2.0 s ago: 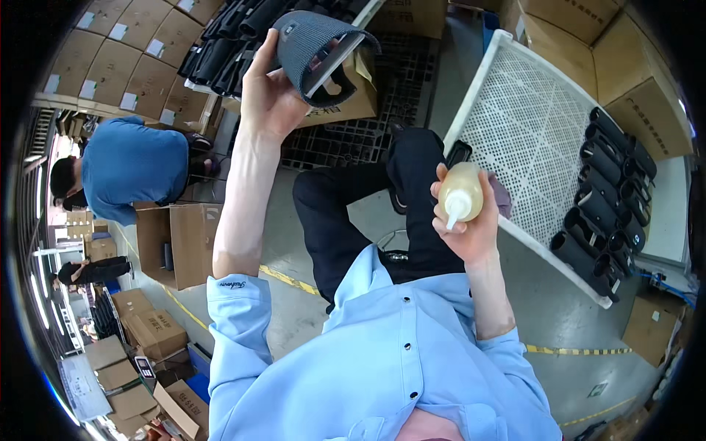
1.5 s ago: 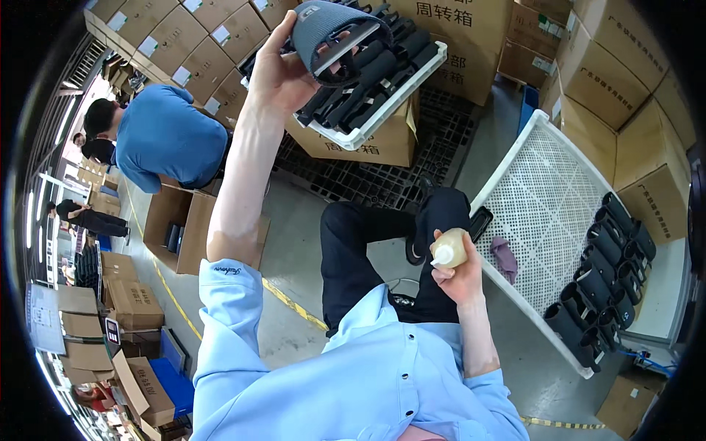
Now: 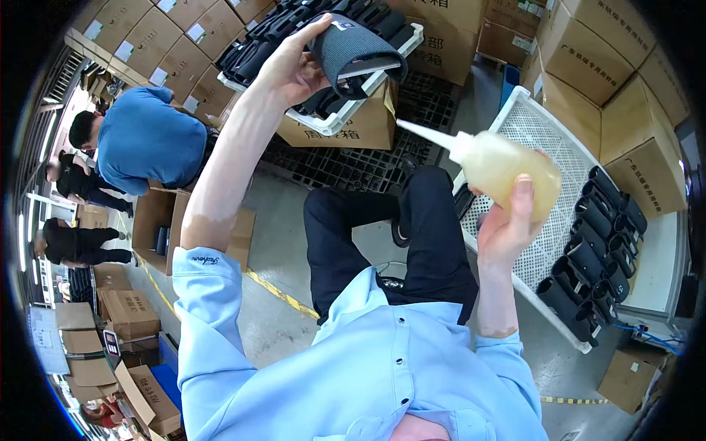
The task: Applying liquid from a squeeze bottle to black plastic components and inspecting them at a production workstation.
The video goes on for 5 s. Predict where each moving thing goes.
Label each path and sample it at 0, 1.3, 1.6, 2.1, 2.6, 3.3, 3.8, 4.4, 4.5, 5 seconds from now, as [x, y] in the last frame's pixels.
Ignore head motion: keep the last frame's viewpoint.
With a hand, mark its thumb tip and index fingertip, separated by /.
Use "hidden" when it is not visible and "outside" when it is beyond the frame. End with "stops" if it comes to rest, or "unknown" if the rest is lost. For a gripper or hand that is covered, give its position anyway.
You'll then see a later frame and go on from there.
squeeze bottle of yellow liquid: [504, 173] [474, 152] [530, 196] [532, 207] stops
black fabric-covered speaker shell: [355, 53] [391, 78] [378, 66] [386, 64] [405, 65] [432, 110] [432, 128] [432, 142] [432, 139] [411, 116]
left hand: [328, 21]/[329, 45] [372, 39]/[368, 63] [364, 33]/[366, 58] [366, 30]/[372, 55] [384, 25]/[388, 54] [425, 64]/[418, 92] [427, 84]/[424, 112] [424, 100]/[424, 123] [426, 99]/[426, 122] [409, 80]/[415, 107]
right hand: [513, 179]/[531, 152] [460, 155]/[514, 124] [553, 193]/[526, 164] [537, 202]/[522, 191] [531, 210]/[515, 200] [444, 174]/[446, 143] [426, 161]/[426, 140] [418, 173]/[420, 149] [415, 176]/[421, 149] [429, 204]/[454, 174]

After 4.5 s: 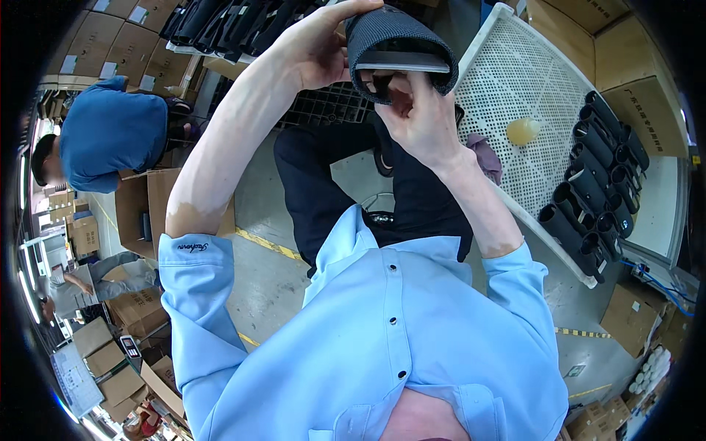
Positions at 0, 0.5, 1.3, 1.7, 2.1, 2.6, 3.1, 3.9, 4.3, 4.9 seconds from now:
black fabric-covered speaker shell: [400, 52] [370, 28] [341, 21] [345, 26] [340, 19] [264, 60] [234, 131] [280, 113] [275, 107] [279, 81]
left hand: [386, 8]/[391, 35] outside/[374, 19] outside/[347, 10] outside/[335, 13] outside/[341, 11] [232, 41]/[258, 46] [204, 113]/[226, 111] [240, 96]/[263, 100] [237, 93]/[262, 95] [229, 75]/[273, 56]
right hand: [386, 97]/[387, 64] [406, 127]/[433, 87] [450, 144]/[478, 82] [551, 191]/[618, 145] [446, 141]/[495, 74] [493, 97]/[502, 81] [463, 81]/[462, 63] [485, 165]/[487, 155] [487, 171]/[494, 156] [350, 133]/[385, 69]

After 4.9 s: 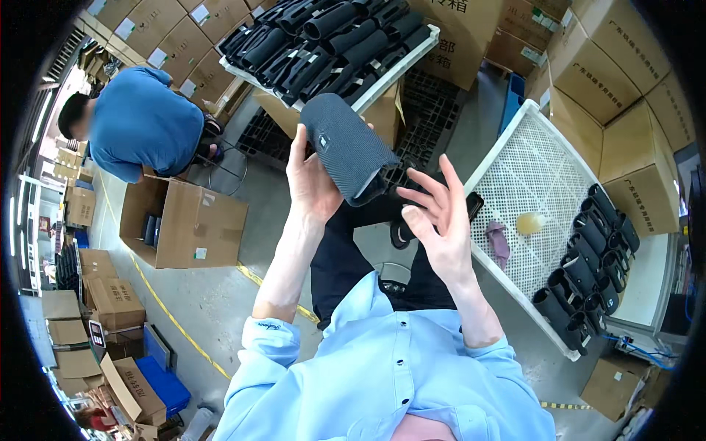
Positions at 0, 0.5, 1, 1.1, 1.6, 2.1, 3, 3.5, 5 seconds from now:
black fabric-covered speaker shell: [349, 148] [352, 162] [316, 164] [300, 145] [241, 20] [276, 1] hidden hidden hidden
left hand: [307, 126]/[346, 120] [302, 154]/[335, 128] [273, 167]/[283, 138] [261, 152]/[267, 127] [230, 26]/[227, 30] outside [402, 120]/[437, 130] [446, 165]/[459, 175] [367, 191]/[374, 209]
right hand: [408, 215]/[442, 163] [379, 202]/[388, 172] [357, 191]/[372, 127] [356, 168]/[371, 114] [389, 135]/[391, 135] [383, 133]/[385, 134] [447, 152]/[426, 141] [464, 187]/[450, 185] [572, 336]/[565, 338]

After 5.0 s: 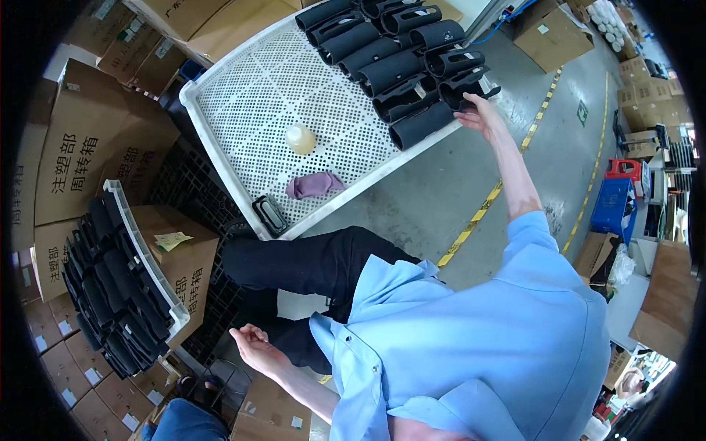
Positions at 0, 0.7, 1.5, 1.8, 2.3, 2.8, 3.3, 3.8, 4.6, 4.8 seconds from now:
black fabric-covered speaker shell: [468, 88] [285, 186] [162, 393] [152, 395] [148, 374] [160, 359] [196, 340] [199, 333] stops
left hand: [230, 334]/[247, 330] [246, 306]/[237, 267] [177, 374]/[132, 400] [166, 375]/[124, 403] [170, 365]/[124, 382] [183, 359]/[131, 363] [204, 350]/[156, 341] [207, 350]/[160, 332] [216, 351]/[172, 326] [214, 351]/[171, 327]
right hand: [468, 97]/[468, 102] [327, 210]/[313, 188] [261, 314]/[264, 305] [268, 318]/[272, 312] [259, 312]/[269, 318] [248, 314]/[247, 314] [205, 337]/[204, 328] [215, 331]/[219, 324] [217, 327]/[225, 331] [215, 329]/[224, 333]

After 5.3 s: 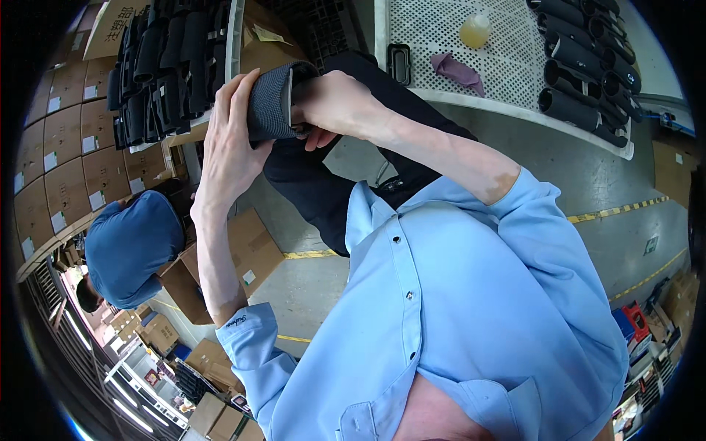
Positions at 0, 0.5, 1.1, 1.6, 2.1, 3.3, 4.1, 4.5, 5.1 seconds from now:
black fabric-covered speaker shell: [278, 104] [286, 105] [278, 110] [280, 106] [279, 104] [252, 97] [267, 94] [262, 114] [280, 97]
left hand: [260, 139]/[257, 72] [266, 137]/[267, 74] [272, 145]/[259, 81] [271, 140]/[260, 77] [273, 137]/[262, 74] [300, 116]/[203, 88] [295, 109]/[214, 79] [291, 107]/[202, 91] [286, 105]/[226, 80]
right hand: [294, 119]/[298, 127] [304, 112]/[309, 113] [294, 120]/[295, 124] [298, 116]/[298, 122] [299, 114]/[298, 121] [285, 153]/[272, 75] [294, 150]/[284, 80] [295, 154]/[277, 81] [296, 150]/[290, 80]

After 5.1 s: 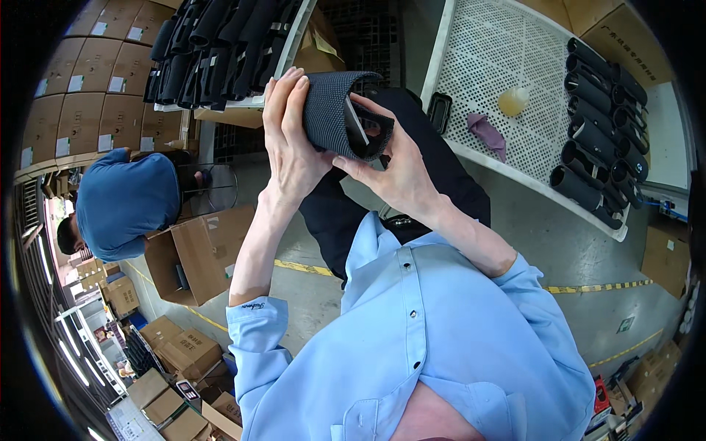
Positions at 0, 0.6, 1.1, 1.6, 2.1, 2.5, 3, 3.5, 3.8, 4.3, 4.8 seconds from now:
black fabric-covered speaker shell: [343, 114] [353, 109] [336, 123] [351, 135] [314, 110] [334, 90] [381, 50] [390, 55] [386, 57] [409, 43] [365, 91]
left hand: [341, 122]/[307, 79] [338, 131]/[322, 75] [318, 145]/[319, 82] [327, 151]/[347, 94] [333, 143]/[296, 88] [355, 125]/[300, 62] [286, 76]/[310, 29] [324, 97]/[331, 35] [329, 99]/[332, 40] [289, 77]/[307, 52] [355, 85]/[371, 97]
right hand: [340, 166]/[356, 101] [347, 167]/[355, 110] [383, 152]/[371, 145] [385, 157]/[380, 155] [371, 155]/[381, 133] [367, 107]/[376, 85] [435, 34]/[409, 37] [439, 24]/[413, 26] [433, 21]/[406, 23] [432, 20]/[402, 22] [387, 32]/[362, 46]

